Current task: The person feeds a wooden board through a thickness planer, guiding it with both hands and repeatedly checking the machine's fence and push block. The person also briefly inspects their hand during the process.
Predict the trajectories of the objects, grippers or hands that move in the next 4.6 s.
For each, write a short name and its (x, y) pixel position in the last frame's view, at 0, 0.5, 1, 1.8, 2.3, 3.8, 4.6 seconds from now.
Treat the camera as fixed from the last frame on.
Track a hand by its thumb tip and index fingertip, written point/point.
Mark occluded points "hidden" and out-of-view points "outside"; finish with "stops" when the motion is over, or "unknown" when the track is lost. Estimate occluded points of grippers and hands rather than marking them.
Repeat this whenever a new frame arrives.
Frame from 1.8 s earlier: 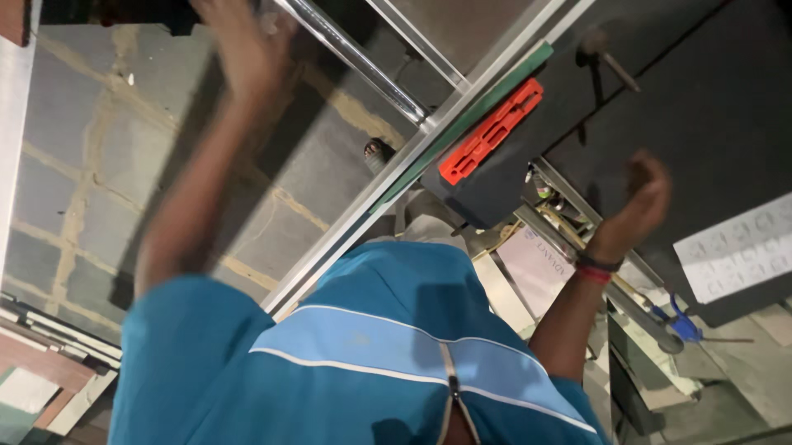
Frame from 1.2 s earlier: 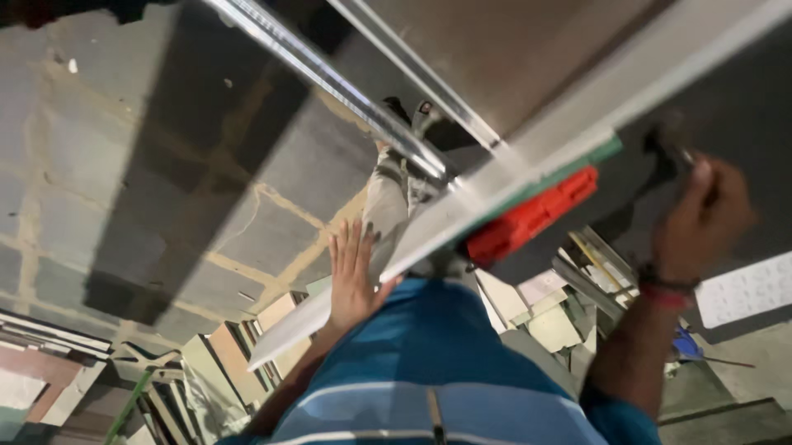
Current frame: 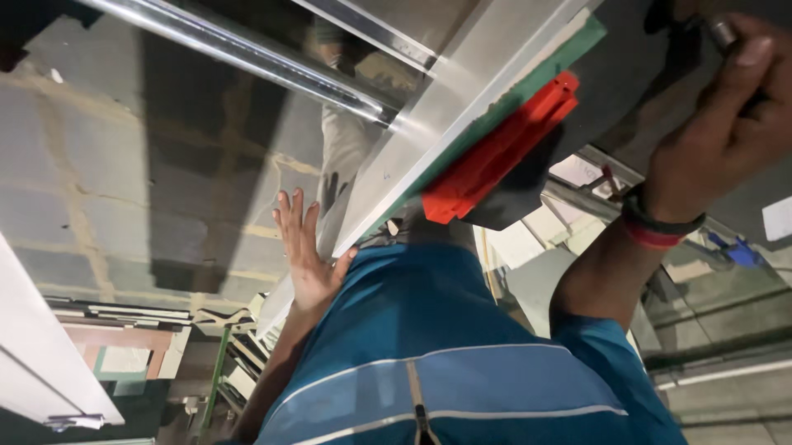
aluminium guide fence: (423, 133) (423, 138) (418, 139) (413, 141) (408, 141) (398, 153) (398, 153)
metal locking lever: (715, 30) hidden hidden hidden hidden hidden outside
left hand: (358, 246)/(315, 203) (359, 250)/(317, 206) (357, 249)/(318, 208) (355, 247)/(320, 207) (354, 249)/(321, 211) (278, 170)/(300, 136) (303, 212)/(318, 210)
right hand: (759, 59)/(717, 44) (759, 57)/(713, 79) (754, 58)/(722, 83) (750, 50)/(723, 89) (724, 58)/(747, 67) (521, 205)/(496, 207) (435, 164)/(418, 158)

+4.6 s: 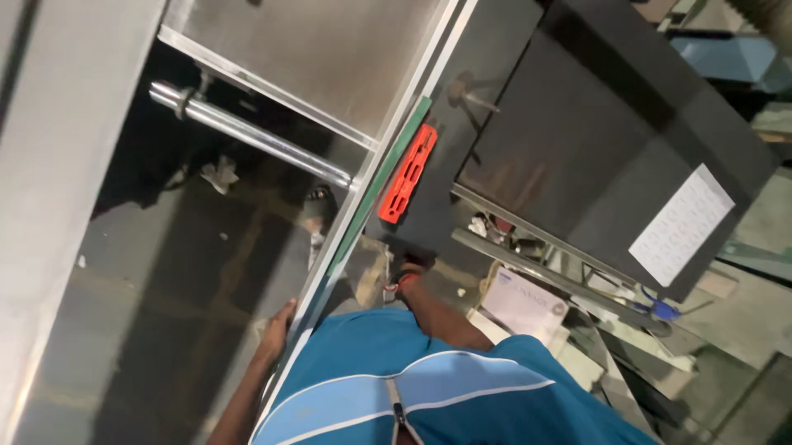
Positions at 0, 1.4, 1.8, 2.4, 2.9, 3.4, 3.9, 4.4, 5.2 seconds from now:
left hand: (292, 299)/(303, 308) (281, 278)/(276, 278) (272, 298)/(271, 294) (265, 312)/(264, 311) (269, 311)/(256, 311) (270, 317)/(265, 316) (271, 318)/(266, 320) (271, 311)/(268, 296) (373, 413)/(375, 389)
right hand: (390, 244)/(378, 246) (534, 211)/(528, 213) (526, 153)/(569, 146) (512, 143)/(568, 148) (550, 116)/(536, 98) (452, 158)/(490, 101) (437, 298)/(466, 208) (413, 354)/(507, 255) (425, 418)/(567, 334)

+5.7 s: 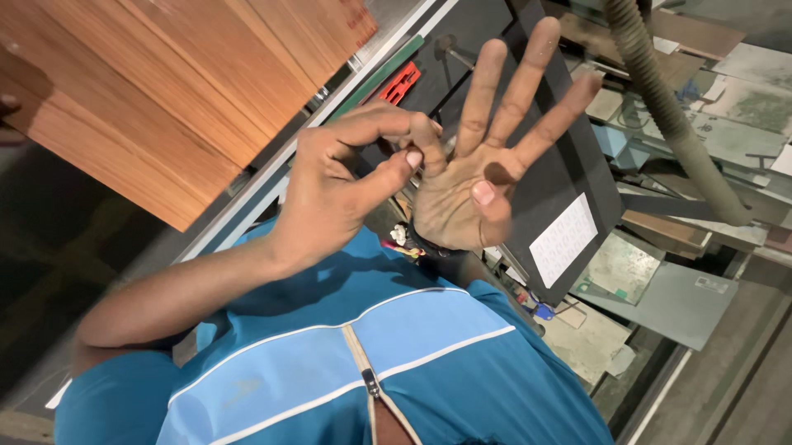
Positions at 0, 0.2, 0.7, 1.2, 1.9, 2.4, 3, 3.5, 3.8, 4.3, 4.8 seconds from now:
left hand: (416, 161)/(429, 138) (418, 159)/(427, 136) (396, 157)/(419, 144) (392, 141)/(403, 119) (358, 102)/(356, 114) (327, 148)/(328, 137) (311, 155)/(311, 146) (302, 154)/(302, 142) (299, 159)/(302, 148) (300, 145)/(315, 149) (306, 138)/(320, 148)
right hand: (461, 181)/(594, 76) (461, 175)/(594, 65) (457, 187)/(583, 80) (480, 158)/(543, 33) (478, 155)/(473, 28) (473, 138)/(407, 24) (439, 131)/(354, 34) (426, 125)/(344, 36) (430, 143)/(348, 52) (436, 169)/(380, 59) (435, 187)/(395, 72)

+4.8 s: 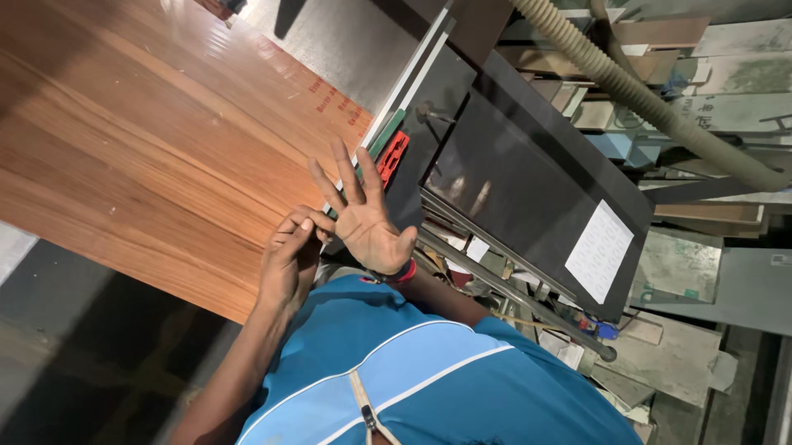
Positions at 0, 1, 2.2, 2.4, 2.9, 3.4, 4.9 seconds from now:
wood-grain laminated board: (155, 148) (155, 148) (155, 148) (155, 148) (226, 179) (260, 109) hidden
left hand: (308, 221)/(322, 225) (305, 212)/(306, 218) (334, 211)/(340, 208) (332, 213)/(338, 212) (247, 254)/(233, 208) (295, 177)/(285, 127) unknown
right hand: (418, 232)/(362, 149) (374, 298)/(351, 189) (467, 169)/(388, 118) (446, 184)/(381, 132) (493, 168)/(490, 167) (461, 172)/(501, 165) (455, 197)/(489, 193)

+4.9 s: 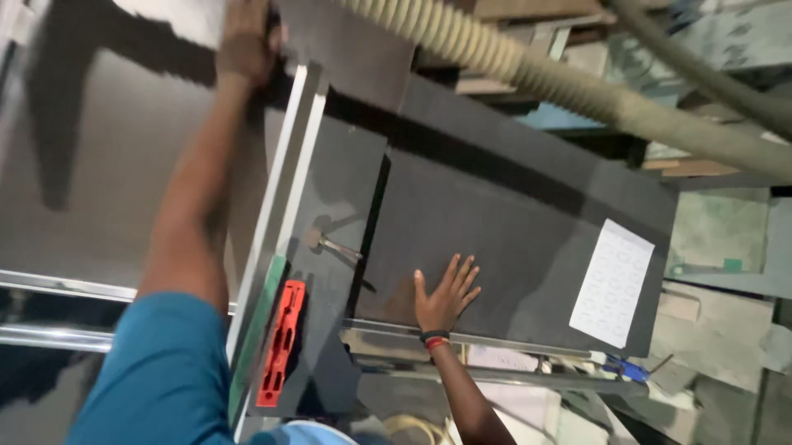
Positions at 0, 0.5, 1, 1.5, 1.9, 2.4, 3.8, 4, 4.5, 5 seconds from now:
right hand: (417, 272)/(460, 255) (421, 254)/(461, 235) (345, 319)/(379, 270) outside/(249, 353) outside/(177, 394) outside unknown

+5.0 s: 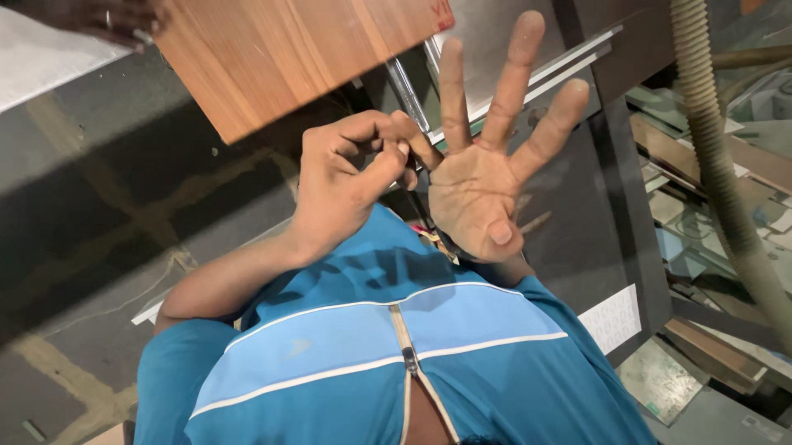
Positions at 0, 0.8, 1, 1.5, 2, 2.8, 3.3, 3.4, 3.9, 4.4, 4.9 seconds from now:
wood-grain laminated board: (285, 52) (285, 52) (285, 52) (285, 52) (305, 92) (348, 62) outside outside outside hidden hidden
left hand: (402, 143)/(422, 142) (411, 139)/(415, 146) (402, 132)/(406, 138) (347, 160)/(346, 157) (251, 182)/(243, 138) (288, 169)/(291, 117) (377, 126)/(392, 76) (405, 112)/(422, 63) (489, 67)/(515, 24) unknown
right hand: (494, 232)/(593, 76) (558, 145)/(530, 39) (533, 161)/(526, 48) (512, 171)/(502, 111) (595, 241)/(569, 221) (549, 241)/(567, 229) (550, 237)/(561, 229) (543, 228)/(553, 222) (540, 218)/(551, 211) (549, 216)/(552, 205) (543, 208)/(548, 196)

